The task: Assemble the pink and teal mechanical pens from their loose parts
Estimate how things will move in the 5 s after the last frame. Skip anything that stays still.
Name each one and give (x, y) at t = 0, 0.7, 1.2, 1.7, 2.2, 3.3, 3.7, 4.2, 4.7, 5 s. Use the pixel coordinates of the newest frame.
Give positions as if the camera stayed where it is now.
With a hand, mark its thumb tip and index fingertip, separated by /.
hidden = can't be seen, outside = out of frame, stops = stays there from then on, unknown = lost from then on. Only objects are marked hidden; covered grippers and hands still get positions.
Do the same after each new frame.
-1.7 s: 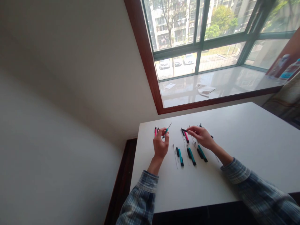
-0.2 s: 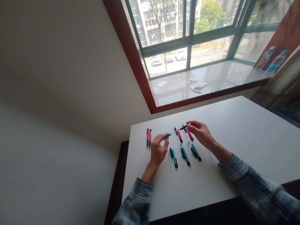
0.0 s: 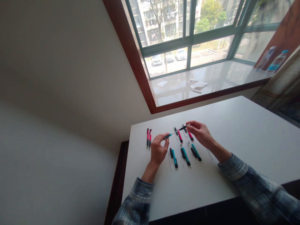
teal pen barrel with refill: (168, 136) (171, 138) stops
black pen grip section: (183, 128) (179, 133) (178, 135) stops
left hand: (168, 139)/(171, 135) (171, 140)/(174, 136) stops
right hand: (187, 127)/(186, 124) (183, 133)/(181, 129) (181, 134)/(182, 134) (182, 133)/(180, 132) (181, 134)/(181, 133) (181, 135)/(182, 136) (182, 133)/(184, 136) (180, 135)/(184, 138) (180, 138)/(181, 135) (180, 138)/(181, 135)

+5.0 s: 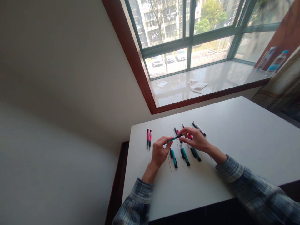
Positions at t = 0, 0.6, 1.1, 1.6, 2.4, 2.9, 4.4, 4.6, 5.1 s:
teal pen barrel with refill: (172, 139) (174, 140) (171, 128) (167, 133) (154, 132) (154, 135) (153, 139) (153, 136) (153, 136)
black pen grip section: (179, 136) (179, 139) (180, 129) (174, 139) hidden hidden hidden hidden hidden
left hand: (173, 142)/(175, 138) (172, 142)/(175, 139) (165, 136)/(158, 129) (174, 139)/(172, 137) (155, 136)/(155, 131) (155, 138)/(156, 134) (154, 140)/(155, 134) (155, 138)/(157, 134) (170, 148)/(169, 145)
right hand: (180, 139)/(180, 136) (180, 138)/(184, 142) (184, 129)/(184, 134) (174, 143)/(179, 148) (175, 149)/(174, 150) (174, 152)/(174, 154) (175, 150)/(175, 151) (175, 150)/(173, 149) (175, 146)/(174, 147)

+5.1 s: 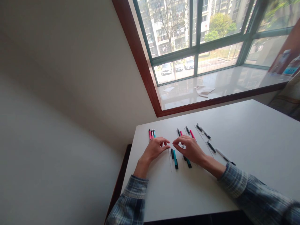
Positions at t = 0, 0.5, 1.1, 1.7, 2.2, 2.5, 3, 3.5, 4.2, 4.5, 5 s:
black pen grip section: (172, 154) (172, 154) (172, 153) (171, 141) stops
small silver pen tip: (169, 147) (172, 142) (174, 138) (176, 137) (175, 139) stops
left hand: (171, 147)/(170, 144) (175, 142)/(173, 141) (175, 157)/(173, 149) (174, 143)/(175, 141) (175, 142)/(172, 135) (175, 142)/(173, 133) (173, 141)/(173, 133) (173, 142)/(174, 135) (175, 143)/(176, 139) stops
right hand: (175, 145)/(174, 146) (174, 144)/(174, 144) (177, 141)/(174, 139) (179, 139)/(176, 139) (177, 140)/(176, 138) (177, 140)/(176, 138) (175, 140)/(174, 139) (175, 139)/(176, 143) (176, 138)/(176, 147) (175, 138)/(176, 145) (176, 140)/(179, 148)

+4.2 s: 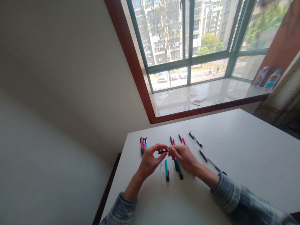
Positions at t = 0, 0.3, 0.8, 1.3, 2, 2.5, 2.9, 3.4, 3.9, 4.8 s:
black pen grip section: (163, 152) (162, 151) (162, 151) (163, 152) (163, 151) (163, 152) (164, 152) (164, 151) (163, 151) (157, 163)
left hand: (168, 153)/(169, 149) (167, 152)/(167, 146) (167, 153)/(168, 147) (168, 153)/(169, 147) (167, 153)/(169, 149) (168, 153)/(169, 150) (168, 153)/(170, 150) (169, 153)/(170, 146) (166, 151)/(169, 145) (161, 155)/(161, 157)
right hand: (169, 147)/(169, 157) (168, 148)/(169, 155) (169, 149)/(172, 158) (169, 149)/(170, 155) (168, 150)/(172, 159) (169, 150)/(173, 157) (169, 149)/(174, 159) (169, 150)/(173, 156) (169, 149)/(171, 154) (169, 155)/(171, 159)

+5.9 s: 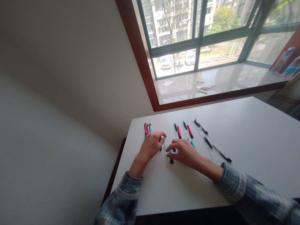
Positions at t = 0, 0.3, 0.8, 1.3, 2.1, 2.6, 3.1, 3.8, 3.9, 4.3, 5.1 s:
teal pen barrel with black clip: (171, 156) (171, 156) (171, 156) (171, 156) (175, 153) (172, 141) stops
left hand: (165, 137)/(167, 138) (166, 138)/(167, 138) (166, 138)/(167, 139) (171, 140)/(170, 139) (178, 151)/(175, 146) (173, 140)/(171, 139) (175, 142)/(174, 140) (175, 141)/(173, 140) (175, 141)/(173, 139) (174, 139)/(172, 135) (174, 139)/(171, 130)
right hand: (168, 154)/(167, 153) (168, 156)/(168, 155) (168, 154)/(168, 155) (171, 137)/(174, 138) (175, 135)/(174, 135) (174, 135)/(174, 132) (174, 136)/(174, 135) (174, 136)/(172, 135) (174, 136)/(172, 136) (174, 136)/(171, 134) (173, 143)/(169, 132)

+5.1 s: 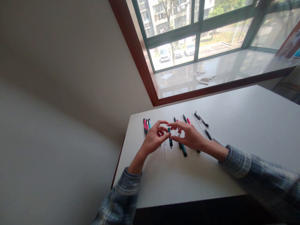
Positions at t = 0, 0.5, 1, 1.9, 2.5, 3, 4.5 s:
teal pen barrel with black clip: (170, 137) (169, 143) (165, 147) (172, 147) stops
thin white ink refill: (165, 151) (165, 151) (164, 151) (161, 150) (160, 151) hidden (164, 139)
left hand: (172, 134)/(170, 125) (172, 133)/(170, 127) (167, 129)/(168, 127) (165, 135)/(163, 136) (166, 138)/(162, 139) (167, 138)/(164, 140) (171, 131)/(170, 134)
right hand: (171, 138)/(167, 126) (173, 139)/(170, 136) (171, 143)/(166, 144) (174, 140)/(174, 141) (178, 142)/(179, 142) (174, 135)/(176, 137) (169, 133)/(169, 133)

